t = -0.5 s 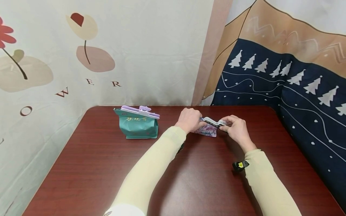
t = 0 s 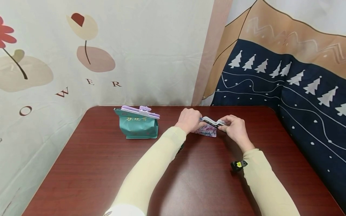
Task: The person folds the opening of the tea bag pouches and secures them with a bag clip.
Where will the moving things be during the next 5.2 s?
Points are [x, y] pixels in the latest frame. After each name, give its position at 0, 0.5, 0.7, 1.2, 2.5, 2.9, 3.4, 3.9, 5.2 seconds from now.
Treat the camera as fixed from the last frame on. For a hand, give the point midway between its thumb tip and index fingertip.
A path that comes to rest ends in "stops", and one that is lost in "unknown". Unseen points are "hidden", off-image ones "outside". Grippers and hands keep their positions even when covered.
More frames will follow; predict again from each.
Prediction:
pale blue bag clip: [214, 122] [213, 122] [213, 122] [212, 122] [210, 120] [209, 120] [210, 120] [208, 120] [207, 118]
right hand: [215, 124] [214, 124] [214, 124] [214, 124] [210, 122] [210, 122] [210, 122] [209, 121] [209, 119]

